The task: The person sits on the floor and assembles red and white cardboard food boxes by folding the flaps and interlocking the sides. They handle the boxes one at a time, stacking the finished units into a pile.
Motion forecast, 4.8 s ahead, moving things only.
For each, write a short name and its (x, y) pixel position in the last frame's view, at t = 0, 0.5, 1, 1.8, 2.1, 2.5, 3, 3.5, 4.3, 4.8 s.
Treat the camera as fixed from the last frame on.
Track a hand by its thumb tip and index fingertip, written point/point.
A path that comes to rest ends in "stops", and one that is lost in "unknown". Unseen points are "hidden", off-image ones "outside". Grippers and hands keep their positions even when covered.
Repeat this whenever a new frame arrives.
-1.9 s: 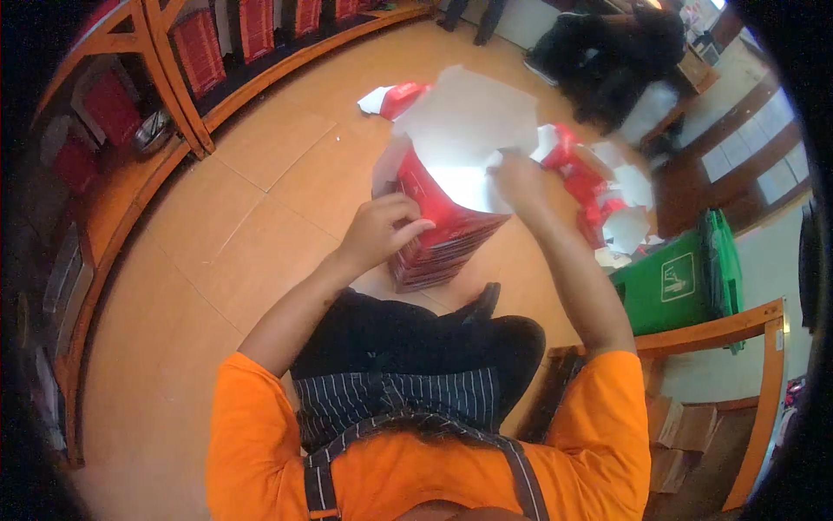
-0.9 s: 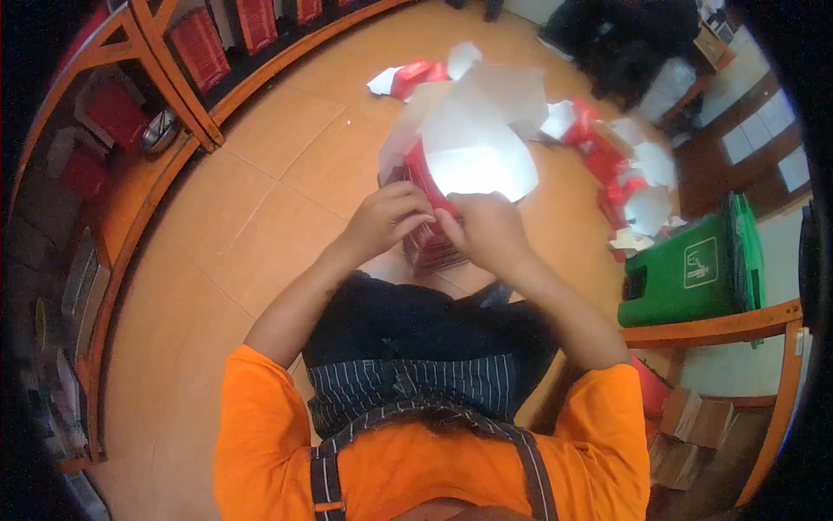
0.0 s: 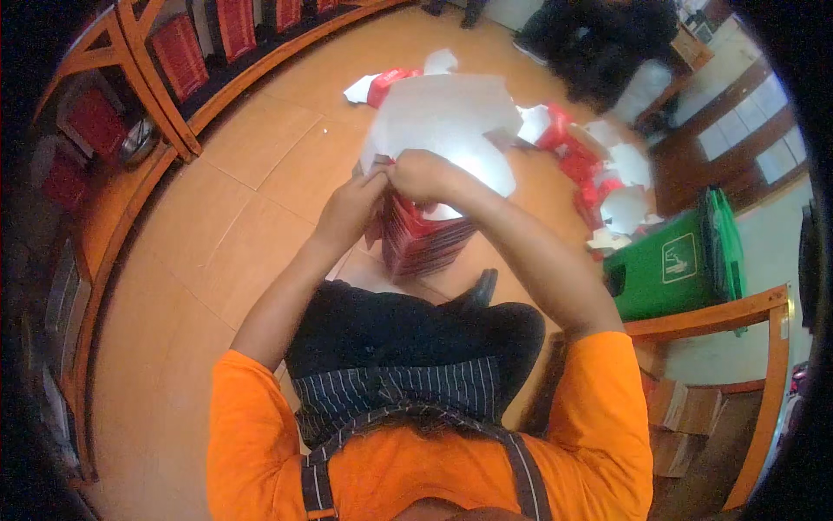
red Si Paman box with cream lid: (608, 241) (608, 241) (608, 241) (598, 238) (574, 247) (517, 277) (428, 320) (398, 352) (419, 384) (420, 373)
left hand: (383, 192)/(390, 178) (412, 184)/(378, 157) (375, 189)/(357, 163) (286, 264)/(286, 260) (348, 279)/(354, 279) (474, 325)/(480, 276) (410, 352)/(394, 322) (342, 322)/(336, 309) (376, 346)/(361, 325) (376, 355)/(372, 347)
right hand: (395, 182)/(404, 190) (497, 144)/(488, 144) (484, 161)/(473, 176) (592, 235)/(595, 238) (590, 253)/(596, 255) (511, 308)/(513, 309) (388, 361)/(380, 326) (467, 306)/(468, 283) (468, 383)/(447, 314) (432, 390)/(427, 339)

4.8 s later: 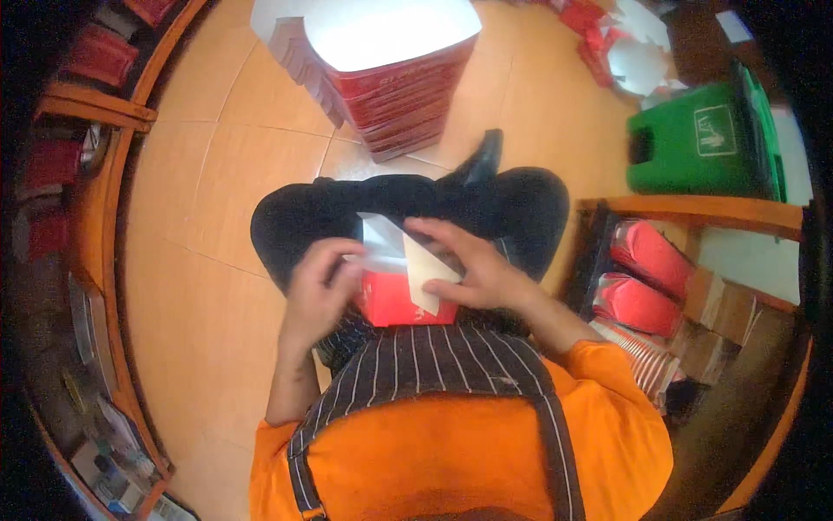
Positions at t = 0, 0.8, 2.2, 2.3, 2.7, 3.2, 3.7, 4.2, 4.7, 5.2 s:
red Si Paman box with cream lid: (406, 280) (406, 267) (434, 215) (435, 231) (466, 243) (457, 241) (448, 237) (457, 260) (460, 245) (449, 291)
left hand: (357, 261)/(353, 252) (390, 253)/(383, 273) (369, 252)/(353, 244) (378, 269)/(362, 254) (387, 306)/(356, 236) (365, 275)/(359, 263) (369, 272)/(357, 263) (390, 312)/(384, 297) (388, 300)/(382, 261) (322, 280)/(364, 236)
right hand: (432, 294)/(414, 230) (422, 279)/(406, 236) (510, 192)/(466, 168) (507, 214)/(468, 175) (520, 284)/(518, 202) (533, 261)/(511, 194) (518, 249)/(491, 195) unknown

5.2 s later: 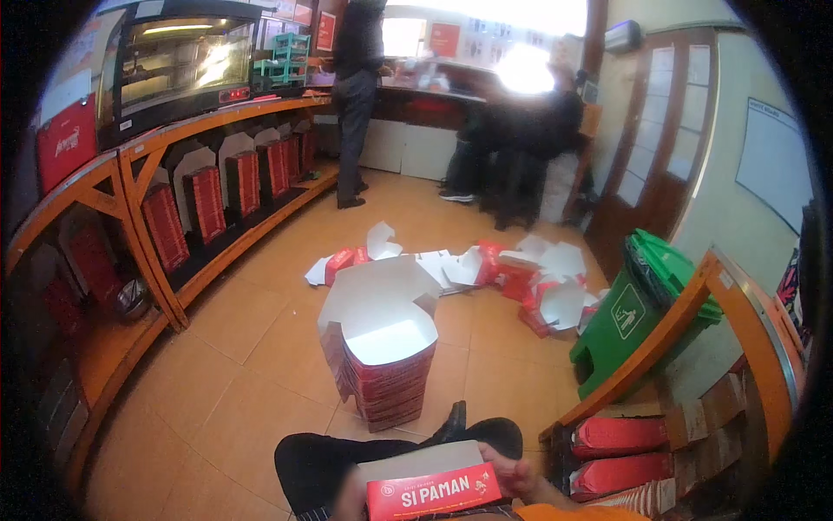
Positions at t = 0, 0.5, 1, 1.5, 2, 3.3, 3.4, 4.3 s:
red Si Paman box with cream lid: (429, 485) (420, 500) (416, 490) (412, 488) (414, 488) (423, 505) (432, 507) (376, 323)
left hand: (341, 480)/(368, 462) (388, 477)/(407, 480) (385, 476)/(402, 473) (383, 468)/(401, 467) (376, 473)/(398, 472) (388, 500)/(402, 487) (396, 500)/(410, 485) (358, 371)/(354, 364)
right hand: (495, 464)/(458, 444) (440, 455)/(418, 474) (429, 470)/(400, 470) (429, 467)/(402, 465) (438, 467)/(406, 463) (468, 487)/(430, 488) (462, 492)/(430, 493) (413, 342)/(370, 306)

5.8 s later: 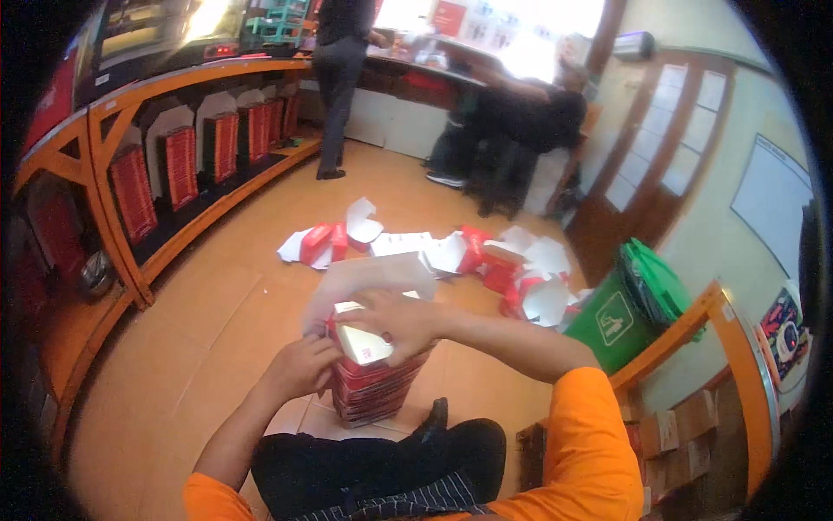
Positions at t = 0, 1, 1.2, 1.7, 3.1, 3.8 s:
stack of nested red and white boxes: (372, 365) (375, 363) (380, 357) (377, 362) (224, 381) (224, 381)
red Si Paman box with cream lid: (367, 331) (378, 331) (381, 333) (384, 336) (207, 364) (207, 364)
left hand: (332, 369)/(337, 359) (333, 346)/(324, 331) (340, 341)/(326, 327) (326, 339)/(317, 335) (166, 413)/(159, 400) (285, 468)/(291, 472)
right hand: (390, 363)/(340, 317) (392, 323)/(386, 301) (426, 314)/(421, 314) (431, 324)/(414, 337) (396, 370)/(388, 363) (487, 470)/(488, 471)

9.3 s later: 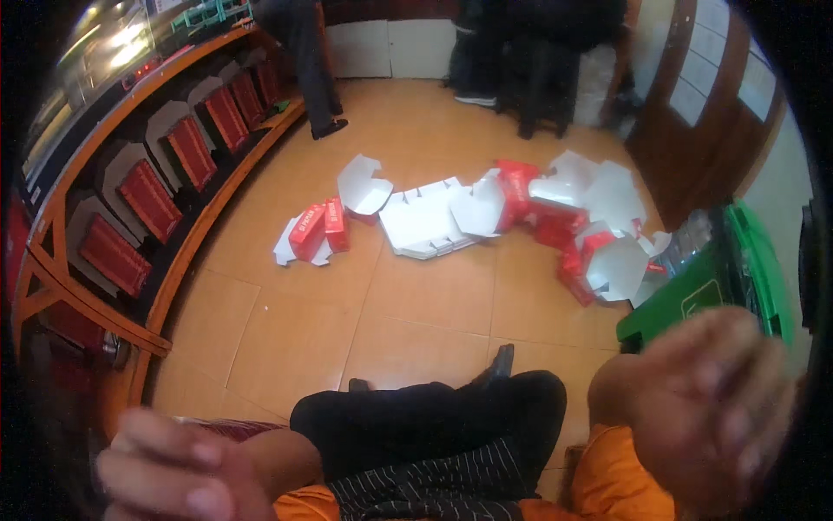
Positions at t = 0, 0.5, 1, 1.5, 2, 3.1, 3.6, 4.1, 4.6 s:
pile of flat white box blanks: (427, 219) (421, 223) (396, 284) (403, 288) (401, 285) (400, 288) (402, 289) (400, 289) (408, 287)
left hand: outside (396, 309)/(397, 304) (378, 303)/(381, 302) (376, 292)/(379, 287) (377, 313)/(378, 311) (406, 319)/(405, 319) (406, 322)/(404, 318) stops
right hand: (680, 431)/(702, 417) (430, 259)/(427, 245) (377, 328)/(376, 325) (402, 337)/(399, 318) (408, 335)/(403, 319) (415, 322)/(414, 319) (414, 323)/(415, 320) stops

